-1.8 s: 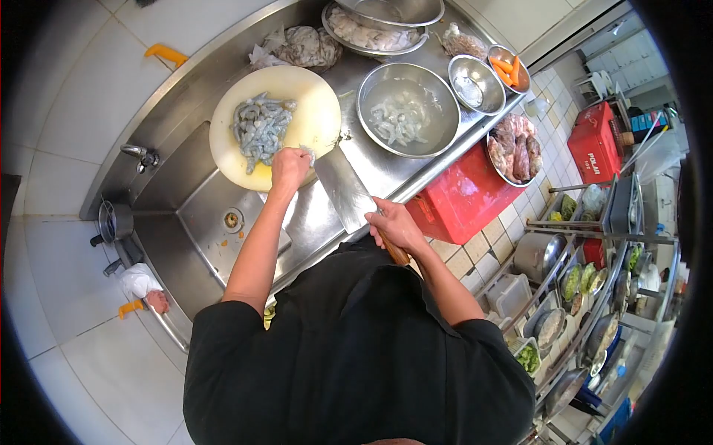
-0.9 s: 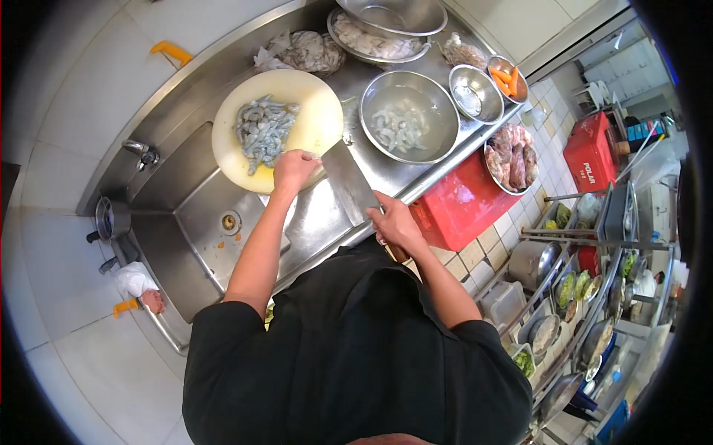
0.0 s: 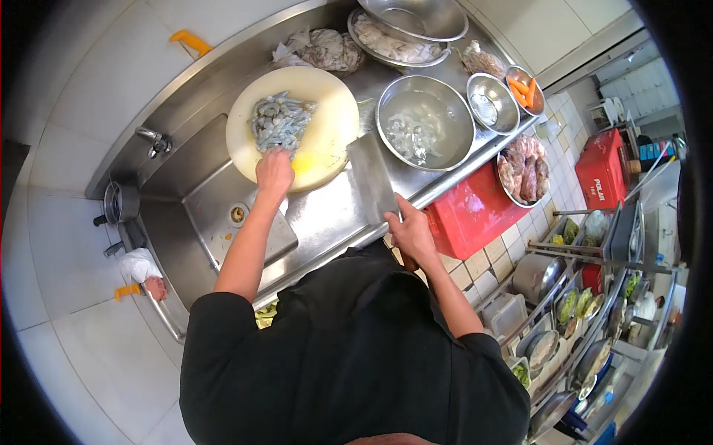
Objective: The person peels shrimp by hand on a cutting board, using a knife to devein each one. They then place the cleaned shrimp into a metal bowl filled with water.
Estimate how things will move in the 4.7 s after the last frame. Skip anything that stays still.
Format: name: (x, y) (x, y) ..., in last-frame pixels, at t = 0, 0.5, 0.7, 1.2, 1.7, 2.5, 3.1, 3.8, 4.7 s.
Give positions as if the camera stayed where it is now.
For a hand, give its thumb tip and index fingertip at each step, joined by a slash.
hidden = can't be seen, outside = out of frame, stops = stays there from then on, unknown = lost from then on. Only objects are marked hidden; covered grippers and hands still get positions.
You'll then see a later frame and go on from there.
cleaver with wooden handle: (374, 187) (389, 181) (394, 182) (371, 177) (364, 176) (366, 199) (368, 194) stops
raw gray shrimp: hidden hidden (297, 155) (334, 149) (333, 151) (328, 154) (327, 151) (334, 148) hidden
left hand: (284, 161)/(287, 158) (284, 165)/(284, 163) (292, 163)/(293, 160) (327, 156)/(328, 151) (329, 157)/(329, 153) (328, 159)/(325, 159) (333, 163)/(325, 162) (333, 160)/(325, 157) (358, 149)/(354, 137)
right hand: (388, 215)/(391, 195) (400, 205)/(407, 186) (406, 209)/(408, 192) (382, 199)/(379, 188) (373, 196)/(370, 187) (382, 221)/(382, 205) (382, 217)/(383, 200) (386, 214)/(388, 197) (381, 213)/(380, 197)

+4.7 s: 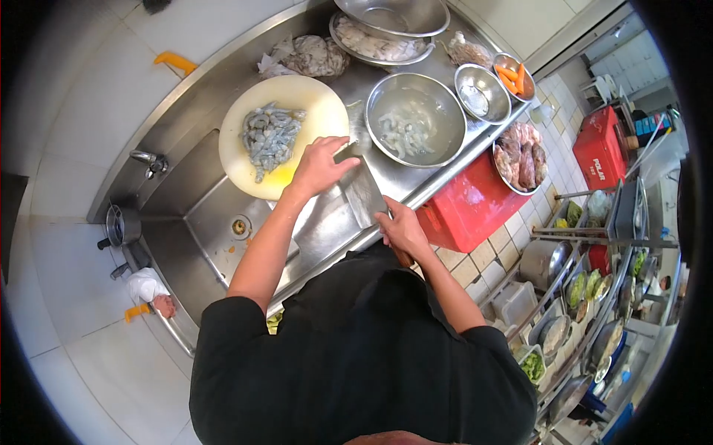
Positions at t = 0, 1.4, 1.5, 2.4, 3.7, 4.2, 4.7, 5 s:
cleaver with wooden handle: (364, 192) (368, 184) (373, 180) (355, 182) (363, 190) (364, 191) (354, 196) (365, 179)
left hand: (348, 154)/(344, 142) (318, 159)/(317, 155) (319, 160)/(319, 159) (322, 160)/(320, 156) (319, 169)/(315, 168) (325, 155)/(322, 151) (296, 130)/(296, 125) (311, 139)/(311, 135)
right hand: (377, 215)/(375, 199) (383, 207)/(382, 191) (385, 202)/(385, 184) (368, 202)/(363, 194) (379, 212)/(378, 196) (379, 213)/(378, 199) (372, 221)/(374, 202) (382, 207)/(385, 190)

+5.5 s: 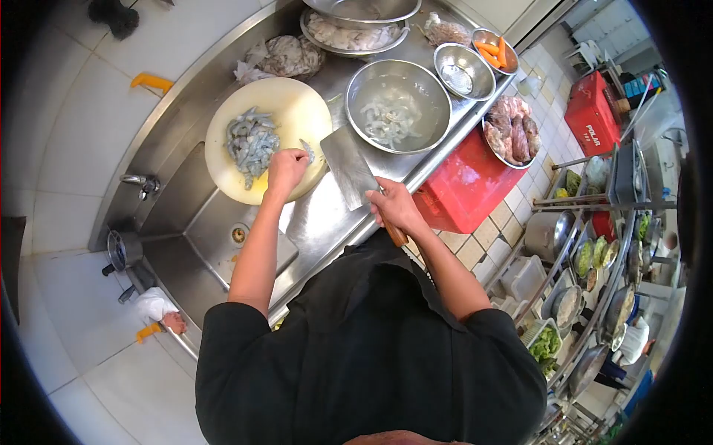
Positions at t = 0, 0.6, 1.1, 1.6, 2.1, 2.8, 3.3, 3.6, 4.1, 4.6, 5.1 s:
cleaver with wooden handle: (352, 175) (340, 167) (347, 187) (350, 191) (352, 185) (351, 185) (355, 185) (332, 193) (354, 172) (339, 167) (346, 190)
raw gray shrimp: (308, 150) (309, 151) (308, 152) (306, 157) (307, 157) (287, 160) hidden hidden hidden hidden hidden
left hand: (306, 158)/(307, 154) (305, 158)/(305, 153) (307, 159)/(305, 154) (307, 161)/(303, 160) (306, 161)/(302, 159) (295, 171)/(287, 176) (278, 124)/(278, 111) (268, 120)/(271, 114) (306, 161)/(306, 157) stops
right hand: (369, 193)/(364, 184) (354, 182)/(349, 174) (364, 205)/(358, 198) (368, 211)/(364, 200) (369, 206)/(373, 188) (370, 206)/(366, 191) (373, 210)/(371, 192) (357, 213)/(356, 195) (374, 193)/(371, 179) (356, 183)/(350, 176) (364, 209)/(358, 201)

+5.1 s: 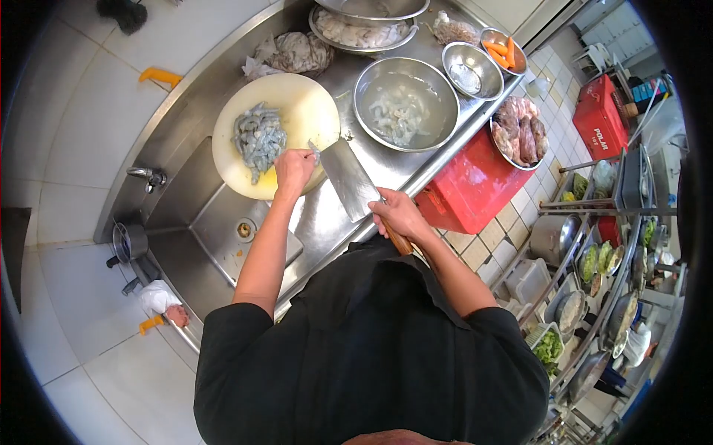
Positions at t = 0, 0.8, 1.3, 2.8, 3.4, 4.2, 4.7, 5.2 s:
cleaver with wooden handle: (352, 187) (359, 180) (360, 178) (346, 158) (350, 167) (356, 185) stops
left hand: (313, 155)/(312, 154) (312, 158)/(307, 156) (321, 152)/(313, 153) (313, 153)/(311, 147) (314, 153)/(312, 147) (313, 156)/(309, 154) (319, 159)/(311, 160) (341, 149)/(334, 136)
right hand: (370, 206)/(364, 198) (376, 203)/(375, 185) (380, 200)/(376, 187) (361, 176)/(357, 166) (365, 186)/(359, 178) (374, 206)/(371, 193) stops

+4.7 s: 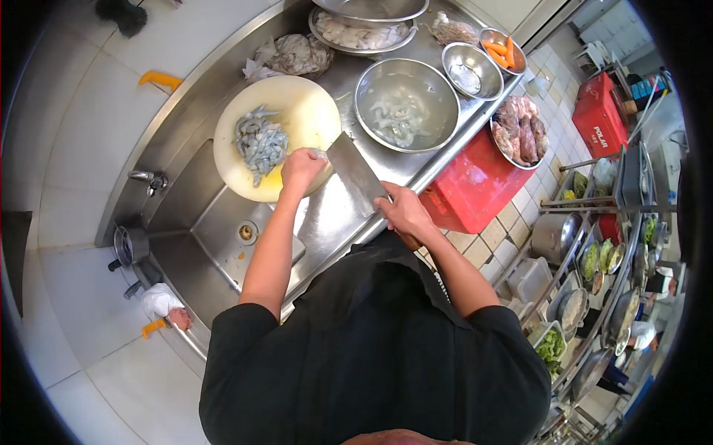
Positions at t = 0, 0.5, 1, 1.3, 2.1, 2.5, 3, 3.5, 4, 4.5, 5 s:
cleaver with wooden handle: (360, 180) (361, 182) (340, 191) (364, 171) (354, 167) (352, 171) (358, 195) (362, 185) (361, 182) (360, 184) (339, 193)
raw gray shrimp: hidden hidden hidden hidden (318, 153) (319, 152) (317, 158) (318, 159) (319, 154) (339, 127) hidden
left hand: (320, 161)/(313, 162) (343, 151)/(336, 138) (272, 129)/(274, 125) (274, 129)/(277, 125) (315, 158)/(315, 156) (316, 157)/(313, 153) (316, 159)/(315, 158) (316, 160)/(313, 158) (325, 164)/(314, 166) (333, 139)/(328, 137) (279, 134)/(282, 129)
right hand: (379, 201)/(376, 188) (378, 202)/(374, 189) (364, 211)/(360, 194) (381, 196)/(384, 178) (368, 185)/(365, 176) (365, 188)/(361, 182) (377, 215)/(371, 207) (379, 206)/(376, 194) (380, 203)/(381, 189) (380, 204)/(376, 194) (361, 213)/(358, 195)

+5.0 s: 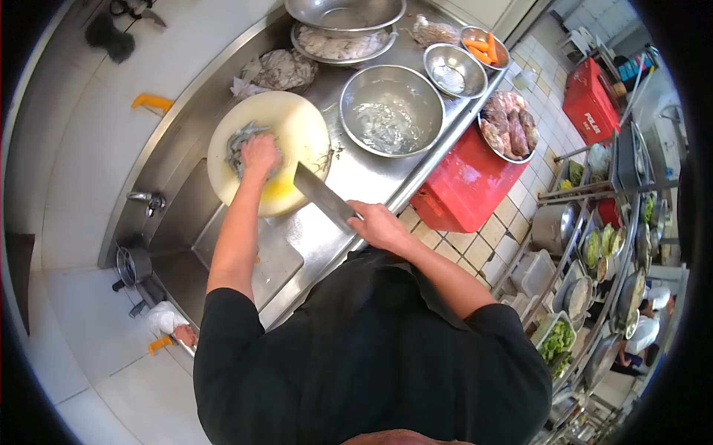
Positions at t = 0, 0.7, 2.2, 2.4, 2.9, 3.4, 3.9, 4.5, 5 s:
cleaver with wooden handle: (329, 201) (353, 179) (345, 201) (345, 189) (346, 186) (352, 188) (353, 188) (337, 176) (339, 188)
raw gray shrimp: hidden (304, 164) (308, 161) (308, 160) (308, 161) (325, 139) hidden hidden hidden
raw gray shrimp: hidden hidden hidden hidden hidden hidden (278, 153) (305, 165) (305, 167)
left hand: (269, 149)/(272, 144) (307, 169)/(304, 165) (305, 165)/(304, 161) (306, 165)/(303, 161) (305, 166)/(303, 161) (331, 145)/(323, 134) (276, 157)/(276, 153) (300, 169)/(300, 165) (302, 169)/(301, 167)
right hand: (352, 219)/(348, 203) (369, 200)/(366, 186) (366, 217)/(361, 212) (363, 206)/(359, 200) (365, 202)/(362, 192) (370, 207)/(366, 197) (370, 207)/(366, 197) (353, 192)/(348, 187) (355, 205)/(350, 201)

